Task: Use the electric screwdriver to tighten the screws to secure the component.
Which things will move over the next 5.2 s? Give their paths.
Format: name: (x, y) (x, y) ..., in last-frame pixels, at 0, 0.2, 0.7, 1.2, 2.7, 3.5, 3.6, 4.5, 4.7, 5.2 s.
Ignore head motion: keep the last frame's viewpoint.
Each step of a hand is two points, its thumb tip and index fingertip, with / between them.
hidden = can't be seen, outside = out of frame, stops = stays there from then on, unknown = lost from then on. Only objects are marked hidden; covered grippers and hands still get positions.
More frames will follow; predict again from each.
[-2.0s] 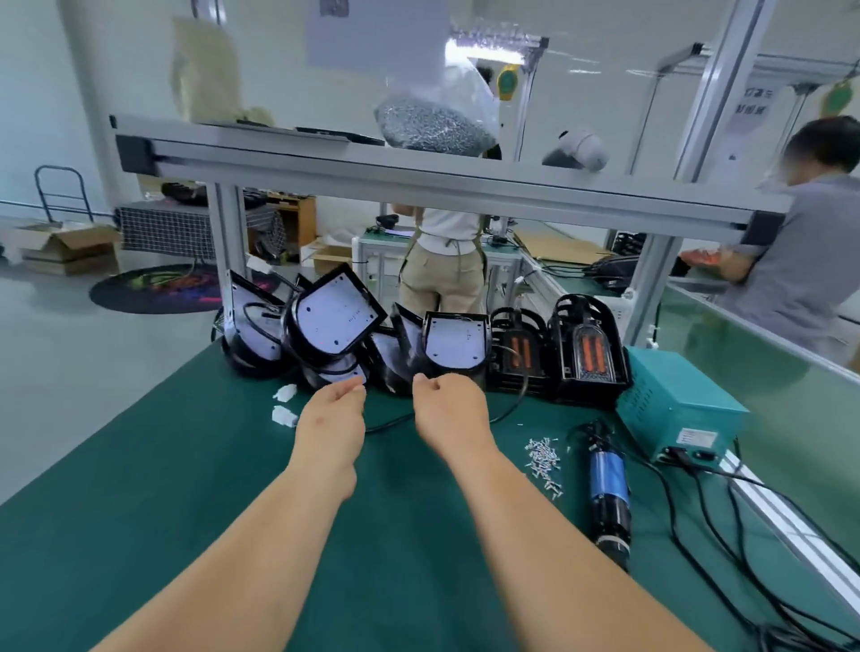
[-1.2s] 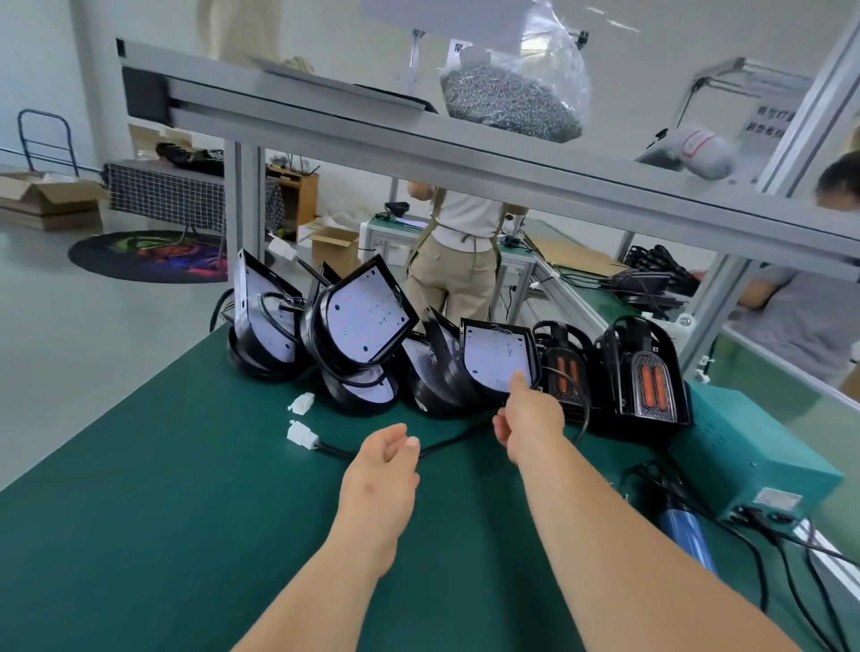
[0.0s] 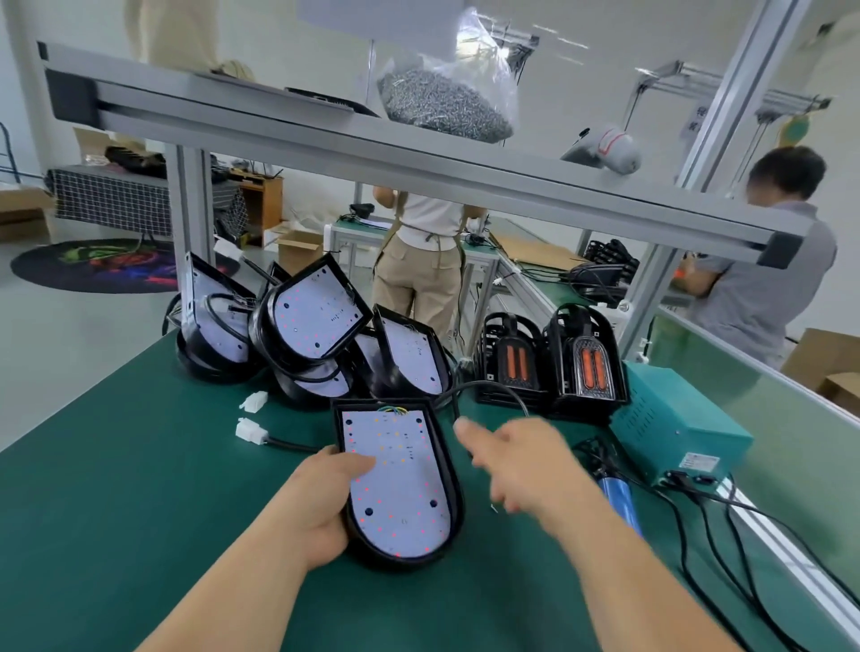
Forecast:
black lamp housing with white LED board and cable: (396, 481) (412, 487) (416, 479) (416, 480) (421, 477) (401, 456) (396, 442) (406, 485) (408, 492) (412, 540)
black cover frame with two orange reflectors: (589, 359) (589, 359) (583, 347) (498, 320) (422, 453) (400, 437) (393, 426) (398, 475) (401, 481) (402, 524)
left hand: (371, 469)/(382, 458) (389, 462)/(398, 455) (370, 410)/(417, 431) (368, 409)/(415, 428) (405, 439)/(414, 428) (399, 429)/(400, 419) (391, 422)/(395, 411) (371, 445)/(389, 453) (376, 451)/(388, 451) (391, 487)/(399, 482)
right hand: (457, 420)/(488, 479) (534, 346)/(551, 370) (547, 376)/(603, 361) (498, 382)/(520, 292) (463, 401)/(447, 431) (402, 465)/(422, 444) (405, 456)/(426, 441) (431, 491)/(444, 448) (424, 497)/(439, 465) (416, 473)/(425, 509)

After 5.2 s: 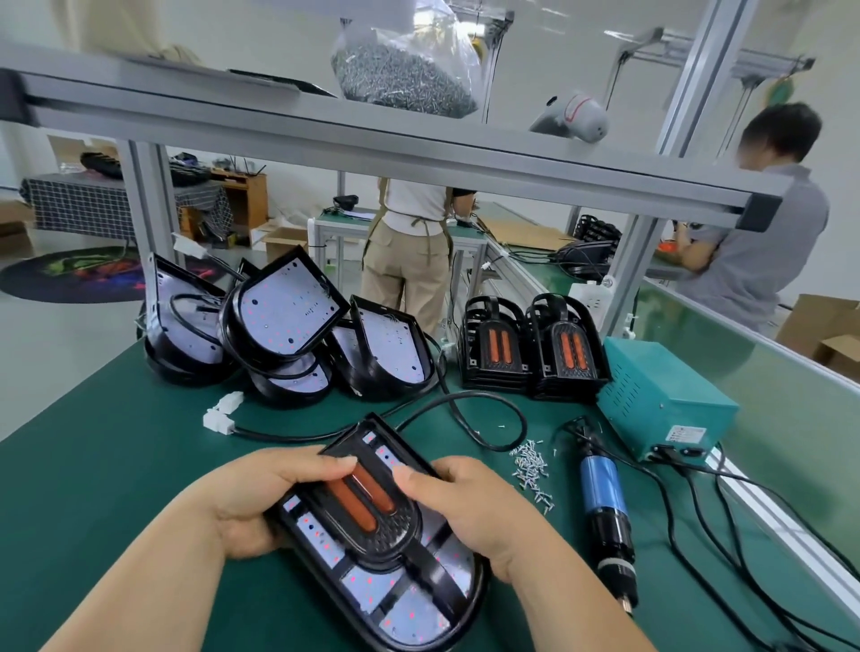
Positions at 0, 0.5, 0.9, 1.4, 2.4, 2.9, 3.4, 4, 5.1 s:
black lamp housing with white LED board and cable: (384, 534) (387, 482) (390, 482) (388, 484) (391, 486) (391, 482) (372, 481) (348, 491) (409, 535)
black cover frame with two orange reflectors: (376, 518) (389, 454) (393, 454) (390, 456) (394, 456) (394, 452) (373, 460) (345, 466) (407, 508)
left hand: (363, 480)/(375, 475) (397, 461)/(400, 444) (399, 460)/(404, 445) (400, 461)/(398, 443) (398, 463)/(396, 443) (399, 456)/(399, 438) (361, 442)/(374, 447) (263, 380)/(344, 411) (377, 460)/(359, 431)
right hand: (389, 465)/(402, 501) (430, 428)/(409, 462) (435, 427)/(412, 462) (434, 428)/(412, 465) (401, 438)/(399, 452) (396, 441)/(400, 450) (373, 494)/(391, 462) (370, 516)/(380, 469) (590, 449)/(641, 500)

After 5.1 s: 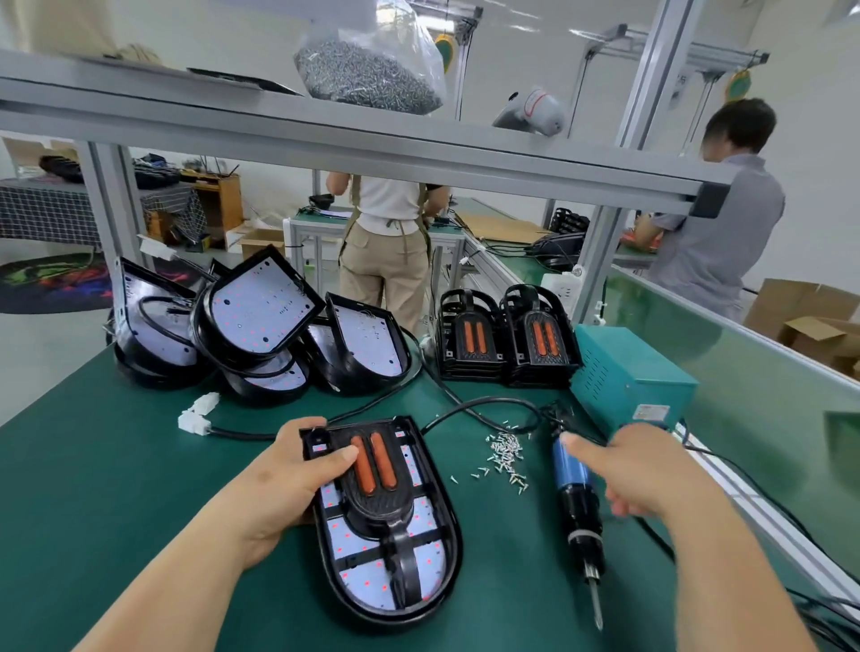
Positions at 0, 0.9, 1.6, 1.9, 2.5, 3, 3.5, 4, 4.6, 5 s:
black lamp housing with white LED board and cable: (383, 518) (416, 542) (489, 555) stops
black cover frame with two orange reflectors: (379, 491) (401, 513) (445, 564) stops
blue and black electric screwdriver: (575, 484) (618, 443) (592, 452) (592, 449) (650, 448) (650, 451) (657, 449) (658, 448) (687, 436) (709, 440)
small silver screw: hidden (447, 417) (446, 420) (446, 421) (515, 430) (520, 450) (518, 451) (517, 452) (532, 456) (526, 448)
left hand: (355, 451)/(337, 424) (358, 459)/(351, 432) (448, 409)/(443, 401) (450, 408)/(428, 410) (507, 423)/(515, 429) (509, 451)/(523, 438) (505, 456)/(516, 440) (503, 454)/(514, 438) (521, 462)/(531, 452) (511, 456)/(524, 449)
right hand: (560, 430)/(609, 476) (601, 394)/(588, 401) (586, 404)/(579, 414) (596, 400)/(585, 416) (658, 404)/(641, 417) (666, 408)/(646, 420) (674, 405)/(653, 419) (677, 402)/(654, 415) (696, 385)/(675, 402) (727, 395)/(704, 410)

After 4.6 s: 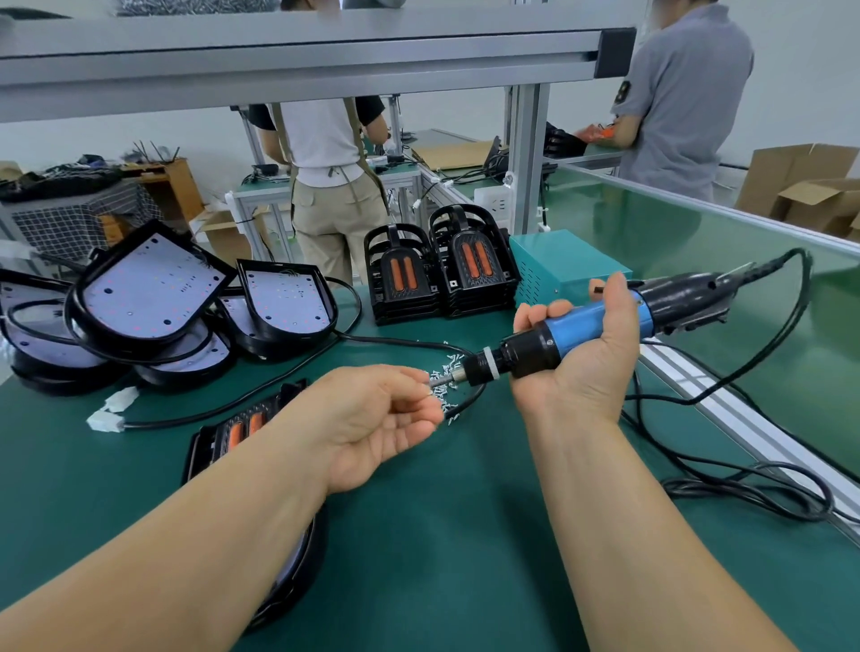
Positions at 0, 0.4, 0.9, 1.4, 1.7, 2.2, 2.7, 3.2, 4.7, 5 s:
black lamp housing with white LED board and cable: (262, 504) (262, 504) (262, 504) (262, 504) (262, 504) (262, 504) (262, 504) (250, 511) (209, 485) (255, 488)
black cover frame with two orange reflectors: (247, 441) (247, 441) (247, 441) (247, 441) (247, 441) (247, 441) (247, 441) (290, 473) (277, 456) (297, 458)
blue and black electric screwdriver: (580, 329) (603, 328) (593, 326) (590, 321) (588, 310) (589, 310) (610, 320) (593, 324) (409, 287) (395, 314)
small silver screw: (430, 384) (425, 377) (427, 381) (427, 382) (427, 392) (430, 392) (439, 379) (424, 389) (306, 400) (304, 418)
left hand: (426, 393)/(432, 380) (418, 388)/(426, 378) (421, 389)/(432, 384) (422, 392)/(432, 388) (423, 399)/(434, 398) (423, 400)/(435, 386) (265, 369)/(228, 353) (285, 450)/(279, 428) (292, 425)/(261, 369) (297, 428)/(280, 399)
right hand: (598, 272)/(580, 296) (632, 275)/(610, 297) (618, 274)/(598, 294) (611, 259)/(597, 282) (608, 252)/(587, 259) (618, 253)/(595, 259) (632, 262)/(618, 279) (610, 269)/(592, 289) (386, 227)/(399, 233) (366, 264)/(381, 252)

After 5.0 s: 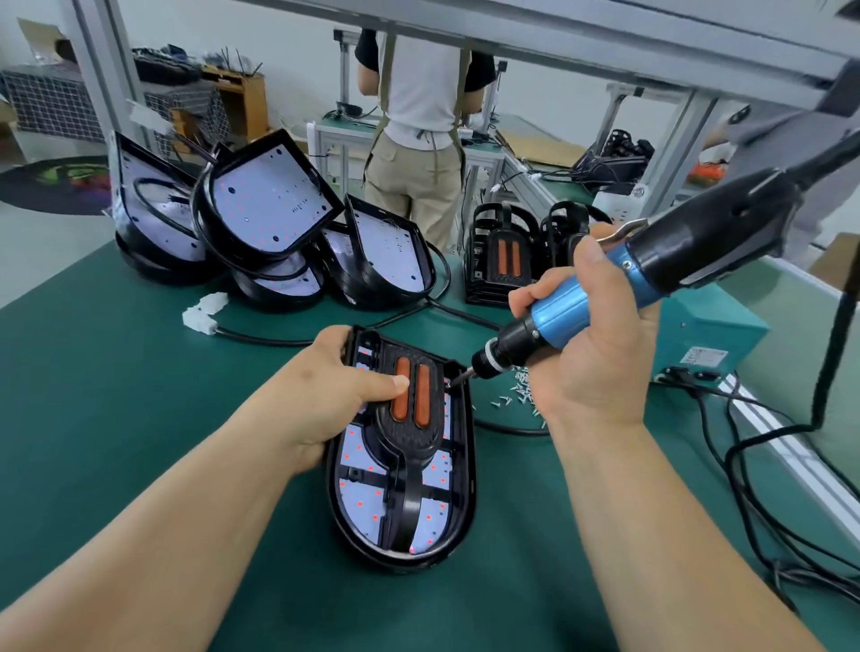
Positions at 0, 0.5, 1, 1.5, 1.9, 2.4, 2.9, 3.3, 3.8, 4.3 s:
black lamp housing with white LED board and cable: (403, 446) (403, 447) (402, 448) (399, 440) (406, 435) (432, 458) stops
black cover frame with two orange reflectors: (408, 421) (407, 423) (406, 424) (401, 414) (406, 409) (429, 434) stops
blue and black electric screwdriver: (578, 307) (572, 306) (571, 309) (643, 328) (672, 378) (689, 388) stops
small silver screw: (496, 405) (496, 405) (496, 405) (496, 405) (496, 405) (504, 401) (511, 376) (518, 353) (530, 359) (526, 363)
left hand: (403, 388)/(385, 352) (403, 389)/(385, 357) (400, 390)/(385, 358) (395, 380)/(375, 354) (392, 336)/(357, 282) (501, 387)/(493, 389) (507, 338)/(502, 345) (515, 340)/(534, 328) (525, 349)/(543, 336) (517, 354)/(535, 344)
right hand: (568, 245)/(584, 236) (567, 251)/(580, 264) (566, 254)/(578, 266) (656, 265)/(656, 282) (712, 329)/(688, 346) (725, 335)/(690, 354) (737, 337)/(696, 355) (745, 336)/(701, 353) stops

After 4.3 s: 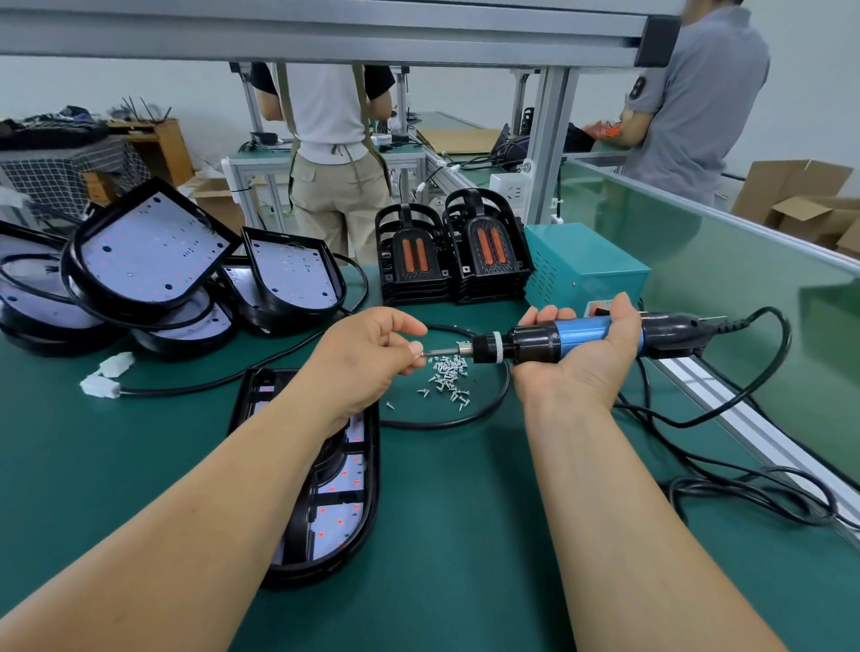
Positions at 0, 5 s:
black lamp housing with white LED board and cable: (314, 477) (302, 418)
black cover frame with two orange reflectors: (320, 454) (311, 393)
left hand: (415, 347)/(425, 334) (273, 376)/(309, 363)

